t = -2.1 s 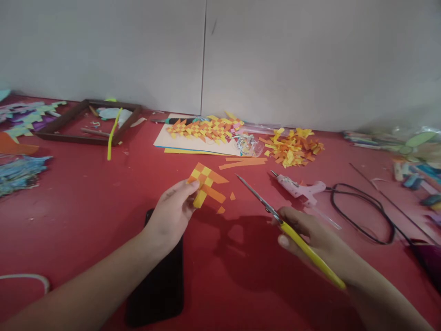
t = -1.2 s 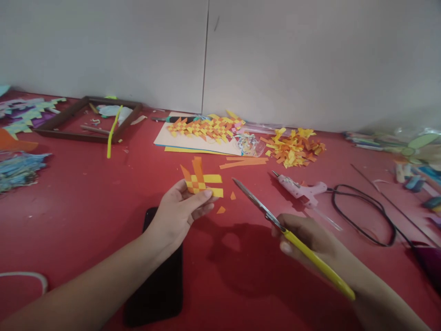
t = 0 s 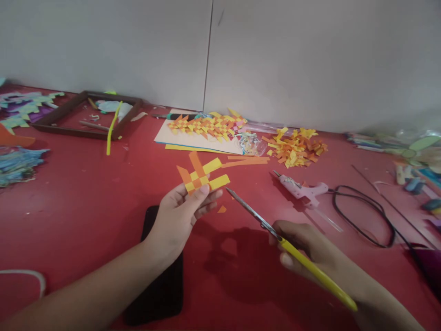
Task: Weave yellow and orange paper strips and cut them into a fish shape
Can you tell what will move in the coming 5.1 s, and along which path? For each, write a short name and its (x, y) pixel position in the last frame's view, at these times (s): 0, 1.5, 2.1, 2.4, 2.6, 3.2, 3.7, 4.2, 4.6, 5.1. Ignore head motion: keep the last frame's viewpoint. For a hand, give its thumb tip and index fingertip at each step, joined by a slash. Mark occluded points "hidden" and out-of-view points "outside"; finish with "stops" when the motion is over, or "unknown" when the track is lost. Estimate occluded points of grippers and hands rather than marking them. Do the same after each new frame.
woven yellow and orange paper fish: (199, 179) (211, 184) stops
left hand: (209, 186)/(207, 188) (215, 188)/(218, 193) (214, 190)/(216, 199) (213, 191)/(218, 197) (216, 192)/(219, 196) (214, 190)/(218, 197) (215, 189)/(215, 197) stops
right hand: (275, 257)/(286, 256) (279, 262)/(292, 261) (276, 259)/(293, 259) (271, 257)/(291, 258) (269, 256)/(291, 259) stops

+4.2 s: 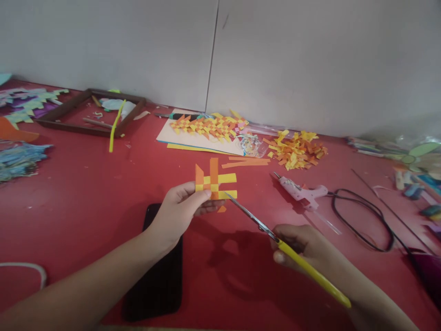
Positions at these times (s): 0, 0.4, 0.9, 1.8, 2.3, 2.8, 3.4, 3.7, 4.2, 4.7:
yellow-handled scissors: (280, 243) (280, 242) (280, 242) (295, 226) (293, 233) (292, 235) (291, 238) (292, 244) (287, 249) (285, 250)
left hand: (214, 188)/(216, 195) (216, 187)/(215, 194) (215, 188)/(214, 195) (209, 180)/(205, 186) (214, 185)/(206, 184) (212, 185)/(203, 187) (213, 185)/(203, 181) (211, 186)/(199, 178) (212, 188)/(199, 181) (214, 189)/(201, 180)
right hand: (266, 255)/(288, 258) (265, 255)/(287, 258) (267, 255)/(287, 257) (296, 237)/(279, 237) (297, 246)/(278, 239) unknown

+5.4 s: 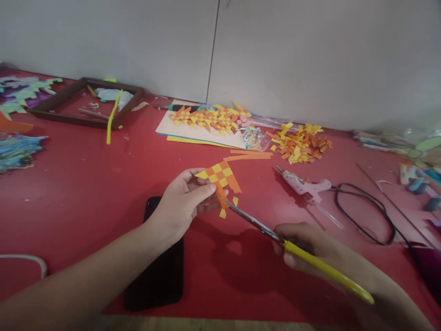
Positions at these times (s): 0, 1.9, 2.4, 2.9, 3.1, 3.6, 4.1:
left hand: (215, 184)/(205, 175) (223, 187)/(220, 185) stops
right hand: (278, 263)/(287, 260) (304, 276)/(282, 256) (294, 274)/(280, 258) (295, 274)/(281, 255) (292, 273)/(281, 259) stops

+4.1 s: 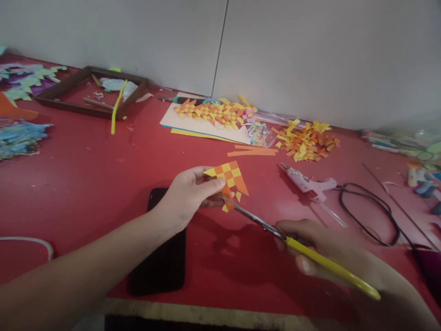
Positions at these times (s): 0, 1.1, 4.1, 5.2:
woven yellow and orange paper fish: (228, 177) (228, 177) (216, 186) (216, 186)
yellow-handled scissors: (289, 240) (288, 239) (290, 231) hidden
left hand: (226, 181)/(224, 181) (226, 180)/(223, 179) (229, 186)/(216, 186) (229, 185)/(218, 187)
right hand: (296, 265)/(285, 256) (283, 259)/(294, 255) (287, 246)/(286, 244) unknown

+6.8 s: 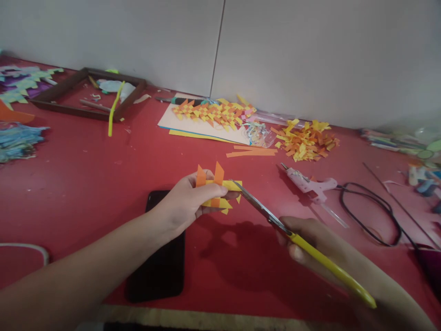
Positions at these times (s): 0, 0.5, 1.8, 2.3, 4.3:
woven yellow and orange paper fish: hidden hidden (219, 167) (225, 175) (160, 147)
yellow-handled scissors: (293, 236) (293, 236) (345, 234) (380, 246) (337, 228)
left hand: (228, 188)/(225, 189) (229, 189)/(214, 188) (211, 169)/(202, 168) (209, 166)/(201, 169) (200, 167)/(205, 162)
right hand: (285, 250)/(291, 252) (286, 248)/(292, 252) (301, 232)/(293, 246) (298, 228)/(290, 243) (301, 242)/(278, 227)

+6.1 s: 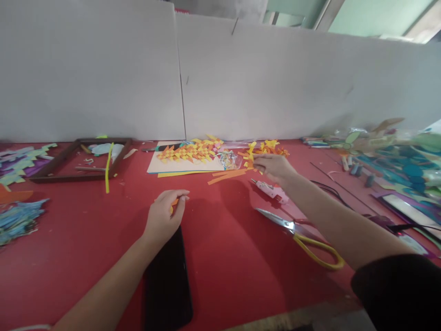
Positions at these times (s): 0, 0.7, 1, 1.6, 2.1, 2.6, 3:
yellow-handled scissors: (296, 233) (296, 233) (296, 233) (296, 233) (289, 223) (310, 230) hidden
clear round container of googly eyes: (230, 161) (230, 161) (229, 161) (214, 206) (214, 213) (217, 219) (217, 223)
left hand: (183, 196)/(187, 194) (185, 198)/(189, 196) (185, 198)/(189, 196) (212, 229)/(205, 197) (214, 233)/(205, 195) (210, 235)/(207, 198) (208, 238)/(207, 203)
right hand: (252, 155)/(249, 154) (249, 156)/(249, 150) (234, 169)/(233, 164) (233, 219)/(223, 222) (291, 240)/(275, 228) (313, 237)/(304, 226) (229, 197)/(224, 199)

